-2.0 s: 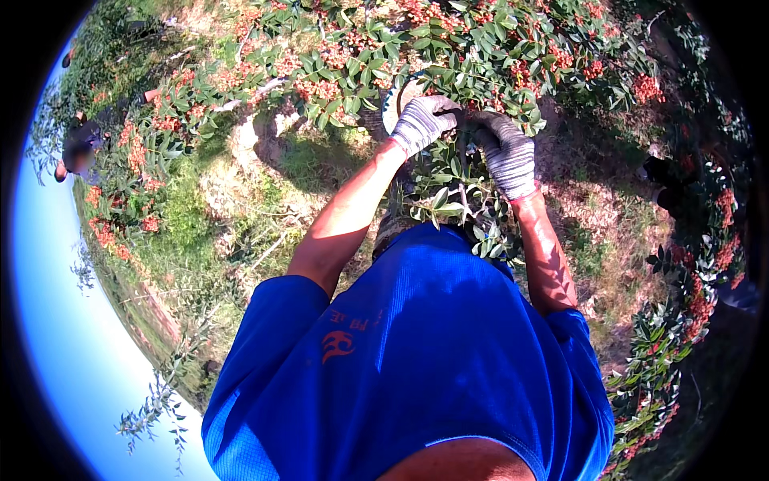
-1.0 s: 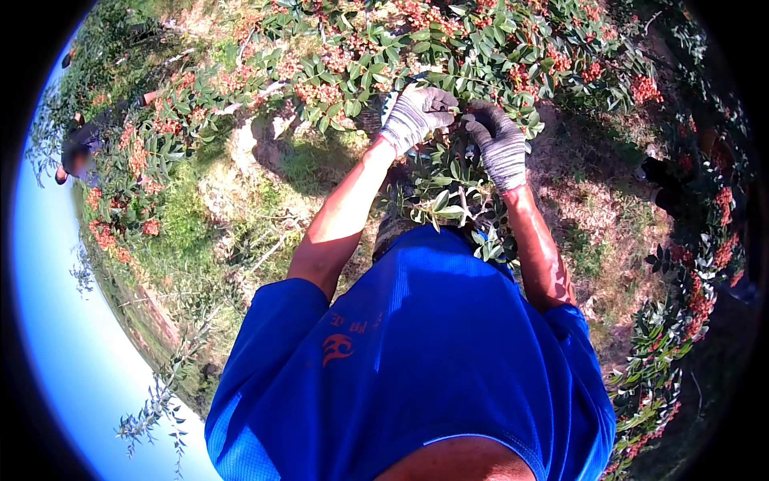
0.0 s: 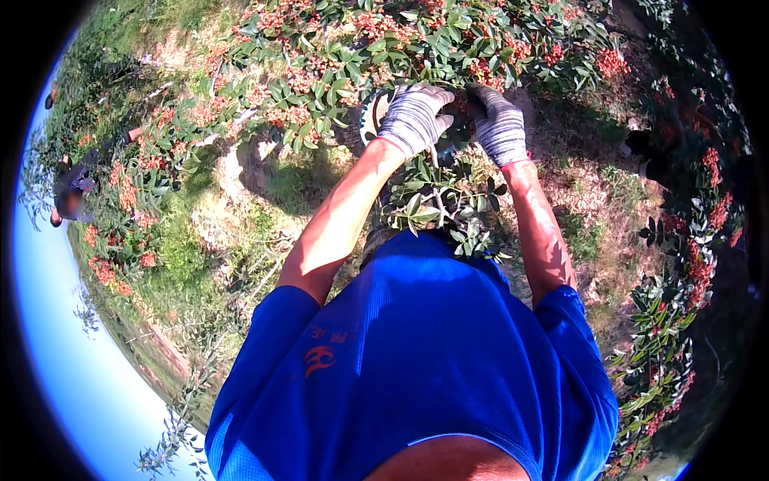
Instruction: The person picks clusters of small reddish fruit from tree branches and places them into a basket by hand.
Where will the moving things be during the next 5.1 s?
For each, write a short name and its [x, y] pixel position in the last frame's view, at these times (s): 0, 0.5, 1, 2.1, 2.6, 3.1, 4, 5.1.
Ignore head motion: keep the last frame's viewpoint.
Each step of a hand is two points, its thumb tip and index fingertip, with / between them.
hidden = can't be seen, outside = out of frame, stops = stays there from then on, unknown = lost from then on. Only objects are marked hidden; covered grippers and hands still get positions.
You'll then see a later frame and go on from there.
leafy fruit-bearing branch: [433, 154] [431, 153] [431, 152] [435, 179] [426, 172] [412, 160] [418, 153] [421, 154]
small red fruit cluster: [461, 106] [450, 107] [454, 109] [517, 175] [550, 182] hidden hidden hidden
left hand: [451, 117]/[451, 98] [433, 118]/[435, 104] [436, 111]/[436, 103] [499, 182]/[516, 150] [480, 154]/[481, 149] [329, 177]/[326, 169] [453, 118]/[456, 102] [454, 127]/[457, 125]
right hand: [473, 102]/[472, 85] [457, 107]/[450, 92] [461, 114]/[456, 102] [527, 174]/[521, 169] [562, 188]/[559, 179] [506, 152]/[511, 145] [494, 129]/[498, 112] [491, 119]/[495, 124]

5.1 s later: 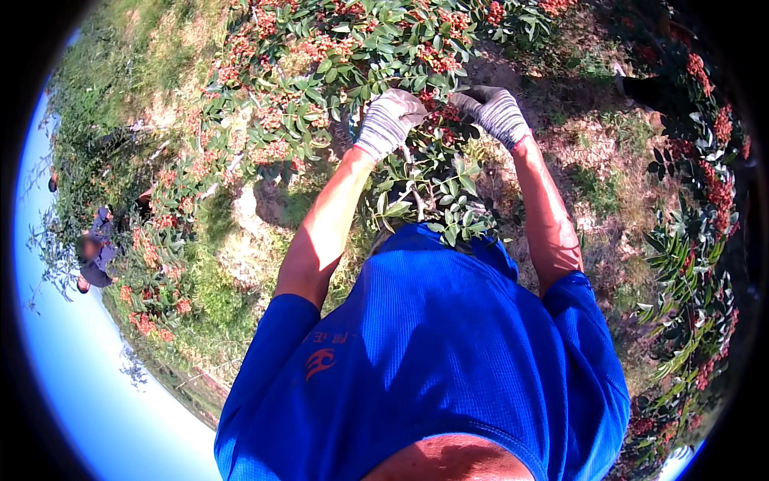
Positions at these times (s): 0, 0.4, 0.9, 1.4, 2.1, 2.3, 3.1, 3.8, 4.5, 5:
bunch of red fruit: [442, 112] [437, 115] [438, 115] [440, 113] [448, 111] [468, 102] [441, 109] [483, 114] [463, 97] [456, 110]
left hand: [421, 118]/[425, 115] [424, 117]/[426, 112] [420, 115]/[426, 109] [422, 114]/[426, 110] [426, 115]/[427, 111] [424, 114]/[426, 109] [419, 109]/[424, 103] [429, 110]/[426, 100] [430, 107]/[426, 98] [436, 111]/[430, 107]
right hand: [453, 99]/[463, 103] [446, 109]/[450, 102] [444, 110]/[446, 100] [449, 105]/[449, 100] [455, 109]/[455, 108] [474, 101]/[475, 97] [445, 120]/[442, 106] [478, 116]/[480, 111] [444, 104]/[447, 96] [449, 116]/[451, 110]

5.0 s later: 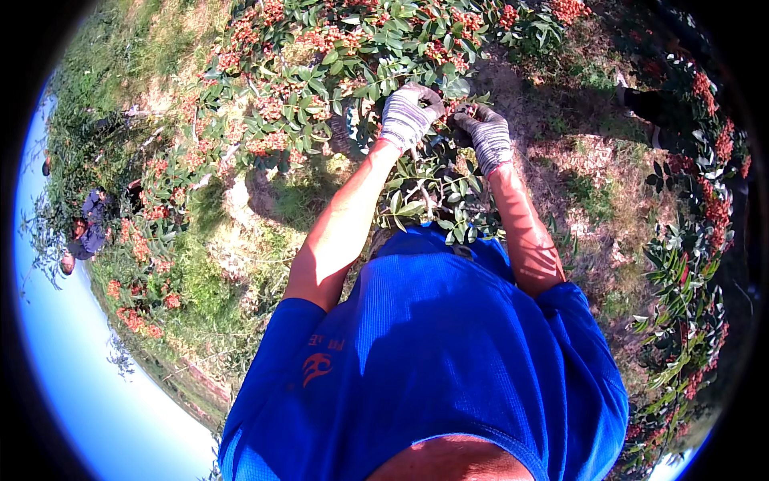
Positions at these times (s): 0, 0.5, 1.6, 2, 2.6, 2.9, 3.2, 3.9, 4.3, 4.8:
bunch of red fruit: [464, 111] [463, 109] [489, 116] [500, 120] [487, 110] [475, 109] [475, 107] [491, 99] [526, 122] hidden
left hand: [442, 111]/[435, 105] [438, 110]/[433, 104] [420, 111]/[433, 101] [435, 114]/[433, 105] [437, 113]/[432, 106] [442, 110]/[432, 108] [444, 112]/[432, 109] [439, 117]/[428, 108] [423, 108]/[420, 103] [405, 101]/[411, 99]
right hand: [454, 116]/[456, 110] [445, 111]/[454, 106] [437, 123]/[439, 113] [486, 111]/[479, 112] [468, 113]/[464, 112] [457, 117]/[457, 114] [460, 118]/[463, 115] [474, 99]/[473, 103] [516, 116]/[517, 116] [453, 131]/[456, 125]

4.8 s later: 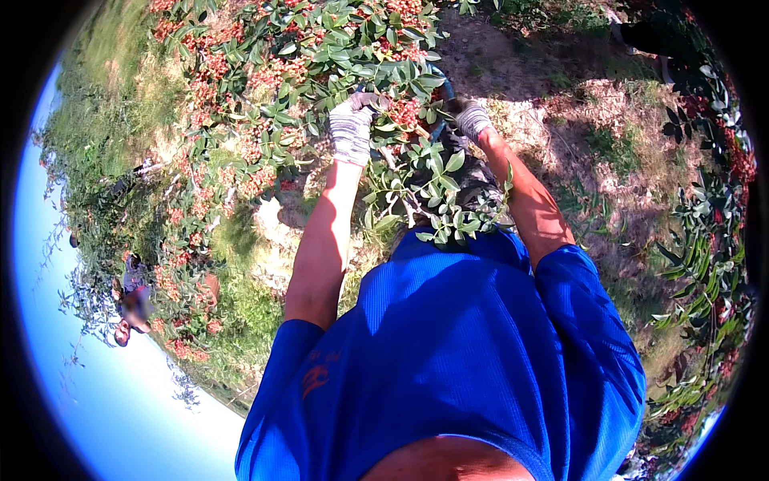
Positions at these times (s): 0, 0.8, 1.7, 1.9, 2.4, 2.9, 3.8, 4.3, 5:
leafy fruit-bearing branch: [387, 154] [395, 151] [397, 149] [397, 148] [398, 150] [399, 150] [402, 150] [398, 152] [396, 164]
red fruit cluster with stem: [404, 114] [404, 114] hidden hidden hidden hidden hidden [463, 96] [407, 135]
green leaf sprig: hidden hidden [431, 80] [431, 80] [444, 79] [437, 80] [445, 77] [477, 80] [443, 90]
left hand: [376, 104]/[380, 101] [390, 104]/[389, 97] [396, 103]/[392, 97] [397, 104]/[395, 97] [403, 103]/[394, 97] [403, 100]/[393, 92] [405, 103]/[396, 93] [402, 95]/[397, 90] [457, 126]/[440, 94]
right hand: [444, 116]/[447, 108] [430, 102]/[444, 123] [409, 108]/[413, 106] [411, 111]/[414, 103] [416, 104]/[426, 101] [415, 86]/[417, 90] [422, 100]/[436, 99] [480, 101]/[478, 95] [451, 119]/[450, 100]

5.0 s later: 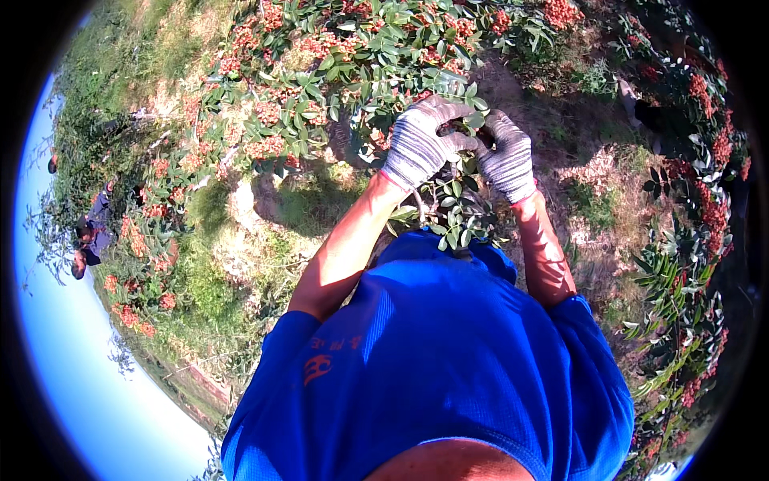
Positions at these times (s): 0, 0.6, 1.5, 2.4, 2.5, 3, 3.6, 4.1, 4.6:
red fruit cluster with stem: [443, 131] [388, 147] [236, 263] [238, 257] [241, 255] [255, 258] [261, 277] [263, 275] [278, 274]
green leaf sprig: [473, 111] [244, 195] [249, 283] [241, 273] [245, 268] [246, 276] [235, 295] [242, 286] [255, 295]
left hand: [476, 144]/[469, 113] [260, 187]/[260, 171] [246, 274]/[247, 268] [251, 263]/[250, 259] [255, 263]/[253, 254] [257, 271]/[253, 262] [240, 283]/[243, 281] [249, 273]/[252, 272] [263, 284]/[261, 277]
right hand: [470, 138]/[473, 121] [405, 160]/[404, 152] [250, 268]/[237, 269] [254, 264]/[241, 262] [254, 265]/[243, 264] [271, 261]/[261, 262] [277, 266]/[275, 262] [265, 290]/[252, 258] [286, 261]/[272, 257]

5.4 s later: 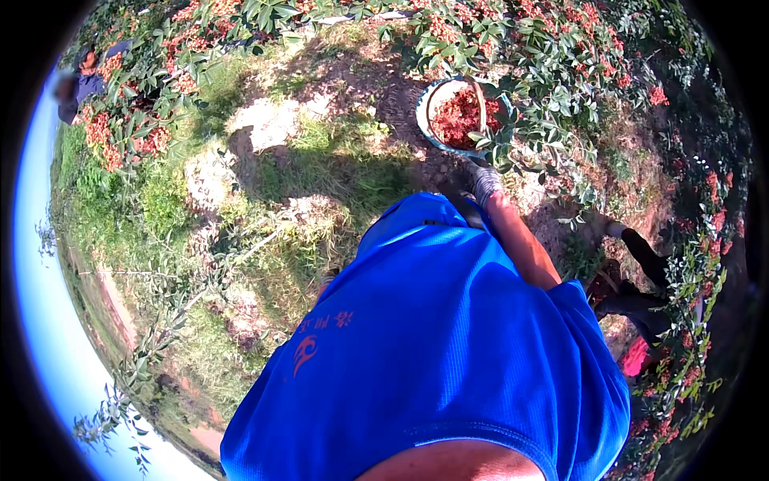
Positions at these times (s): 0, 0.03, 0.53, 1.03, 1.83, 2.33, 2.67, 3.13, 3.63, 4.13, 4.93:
leafy fruit-bearing branch: [550, 123] [550, 123] [550, 123] [550, 123] [528, 129] stops
left hand: [343, 262]/[342, 256] [344, 266]/[343, 260] [359, 207]/[355, 193] [561, 120]/[561, 88] [543, 106]/[548, 92] stops
right hand: [462, 156]/[459, 158] [465, 161]/[462, 162] [535, 174]/[531, 166] [575, 124]/[567, 123] [545, 106]/[537, 105] [547, 102]/[533, 93] [551, 107]/[546, 103] [551, 112]/[548, 112] [547, 107]/[546, 106] [548, 112]/[546, 112] [534, 118]/[536, 118]

